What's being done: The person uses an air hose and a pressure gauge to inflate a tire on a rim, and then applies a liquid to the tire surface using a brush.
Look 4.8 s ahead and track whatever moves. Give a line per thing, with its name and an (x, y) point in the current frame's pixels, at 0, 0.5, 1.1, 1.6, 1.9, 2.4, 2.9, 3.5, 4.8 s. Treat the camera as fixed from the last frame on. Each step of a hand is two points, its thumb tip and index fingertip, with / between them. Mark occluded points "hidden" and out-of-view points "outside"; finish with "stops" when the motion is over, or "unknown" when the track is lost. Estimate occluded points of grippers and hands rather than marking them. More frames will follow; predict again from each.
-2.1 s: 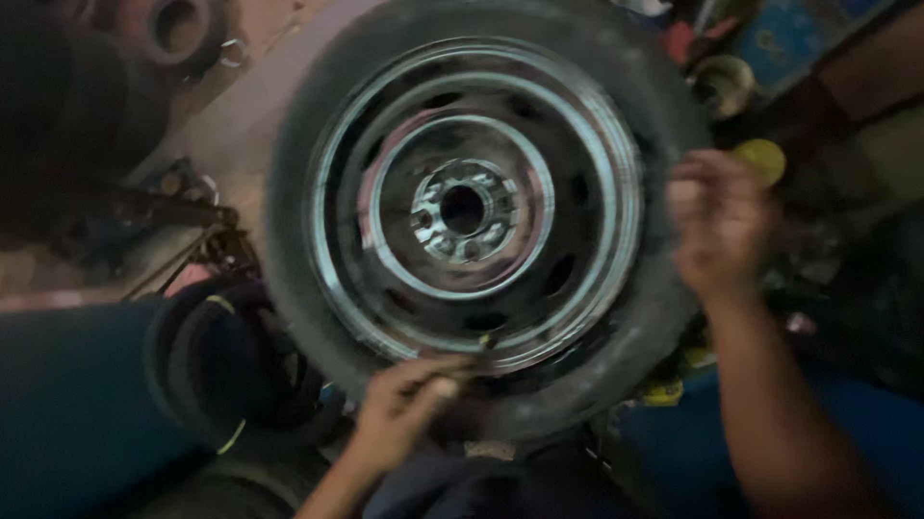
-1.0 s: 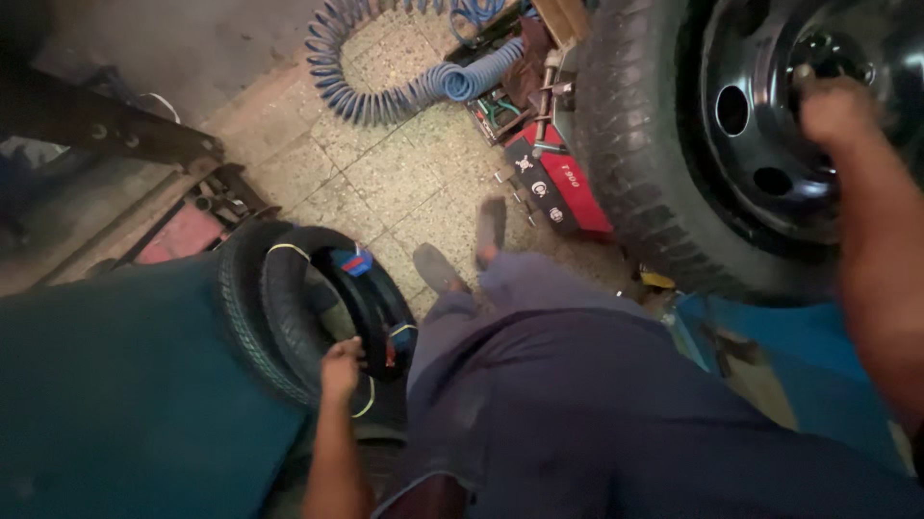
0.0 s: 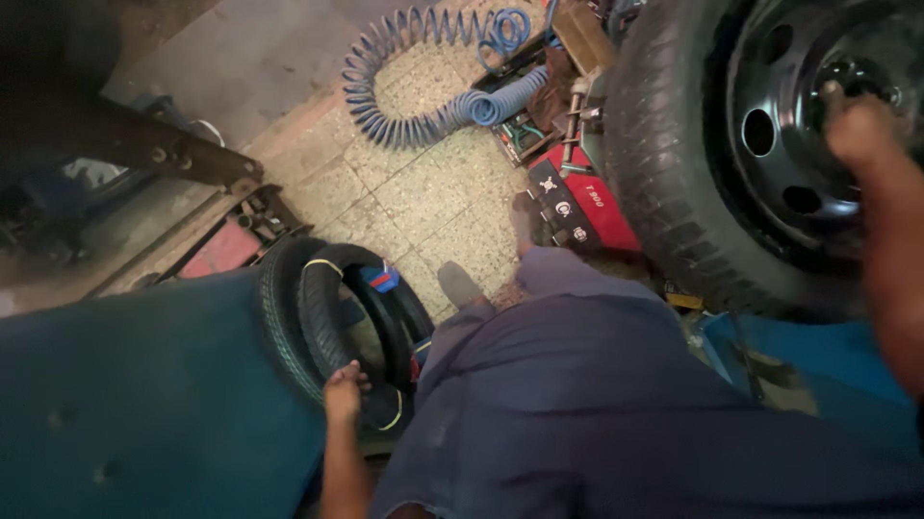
tire on black steel rim: (801, 115) (814, 116) (828, 123) (736, 153) (689, 166) (598, 81) outside (300, 5) hidden
left hand: (354, 357)/(361, 364) (344, 324)/(349, 329) (347, 298)/(354, 304) (278, 352)/(286, 355) (274, 345)/(280, 342) (283, 330)/(291, 322) (342, 151)/(369, 150) (203, 44)/(198, 80) unknown
right hand: (832, 89)/(834, 109) (825, 85)/(825, 118) (827, 95)/(831, 118) (774, 148)/(784, 144) (708, 174)/(723, 173) (644, 104)/(667, 103) outside (315, 18)/(309, 30) (531, 88)/(539, 106)

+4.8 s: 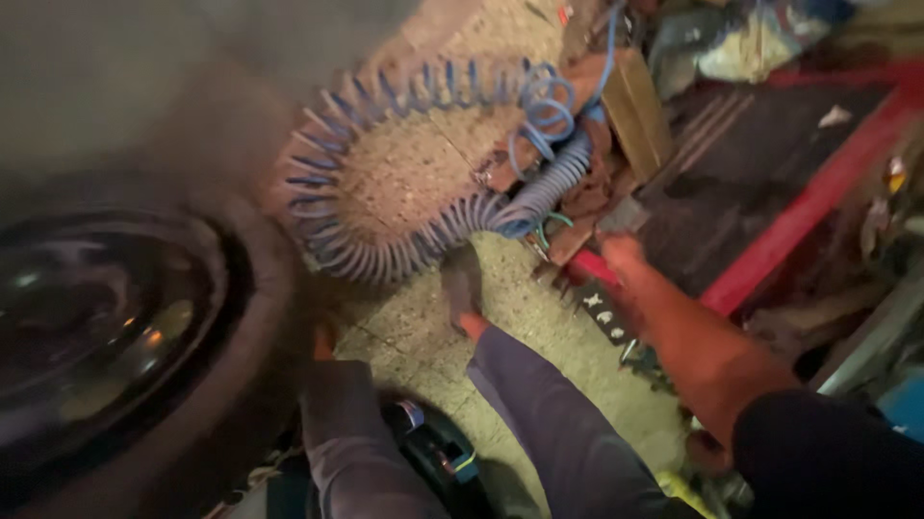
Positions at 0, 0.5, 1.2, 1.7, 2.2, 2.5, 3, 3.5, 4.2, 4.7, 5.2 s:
tire on black steel rim: hidden hidden outside outside outside outside outside outside (94, 424) (125, 407) (93, 423)
blue coiled air hose: (433, 173) (433, 173) (434, 172) (248, 202) outside (146, 226) (52, 229) (64, 216) (66, 209) (73, 231) (72, 236)
metal tire inflator gauge: (508, 161) (508, 172) (473, 132) (412, 62) outside outside (137, 204) (160, 183) (184, 182) (203, 193) (196, 194)
right hand: (595, 225)/(600, 239) (523, 162)/(520, 166) (534, 143)/(541, 133) (448, 97)/(474, 78) outside (144, 14)/outside (128, 264)/(140, 208) (178, 251)/(161, 240) (240, 297)/(236, 273) (243, 297)/(246, 275) (241, 301)/(251, 276)

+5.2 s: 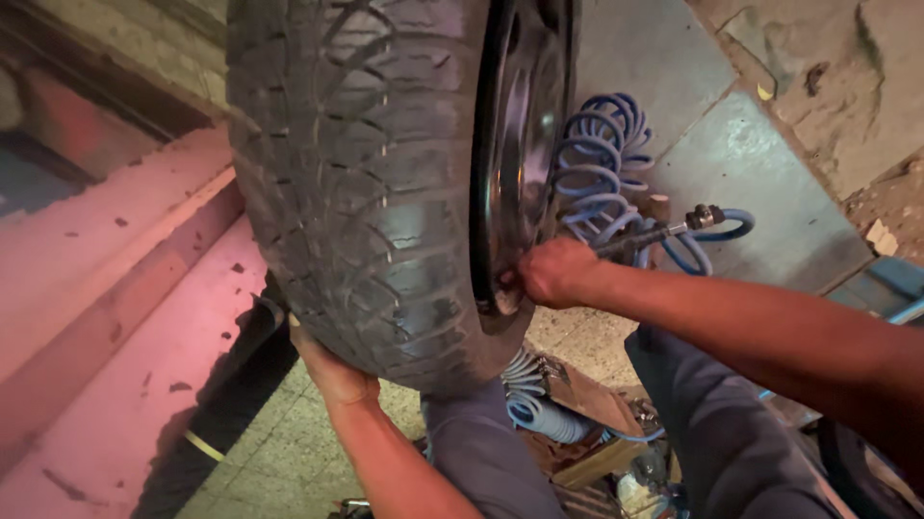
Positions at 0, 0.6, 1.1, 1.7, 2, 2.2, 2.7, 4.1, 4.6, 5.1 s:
metal tire inflator gauge: (618, 247) (619, 254) (617, 255) (619, 258) (618, 259) (616, 262) (618, 262) (621, 272) (618, 267) (628, 266)
left hand: (300, 309)/(318, 273) (296, 311)/(312, 273) (292, 310)/(317, 275) (291, 308)/(317, 271) (290, 309)/(315, 272) (289, 311)/(317, 277) (277, 317)/(305, 301) (270, 312)/(301, 280) (269, 316)/(300, 280) (271, 316)/(292, 277)

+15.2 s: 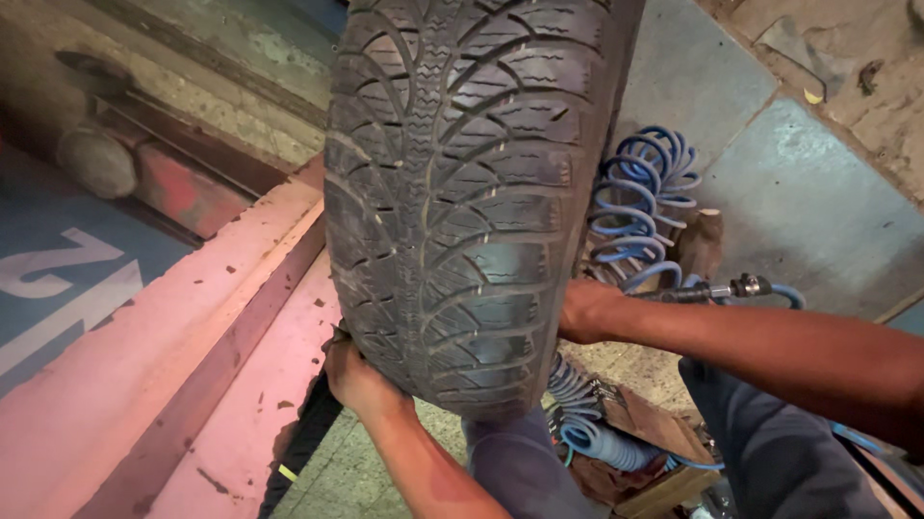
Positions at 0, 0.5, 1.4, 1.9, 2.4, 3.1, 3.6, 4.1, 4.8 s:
left hand: (391, 327)/(369, 319) (389, 331)/(370, 324) (383, 328)/(371, 322) (362, 331)/(370, 319) (358, 331)/(368, 323) (364, 331)/(368, 323) (382, 329)/(374, 318) stops
right hand: (537, 328)/(530, 311) (545, 329)/(535, 311) (542, 328)/(533, 309) (534, 330)/(524, 304) (529, 330)/(495, 295) (533, 331)/(512, 300) (544, 332)/(527, 307) (538, 332)/(524, 306) (536, 333)/(511, 304)

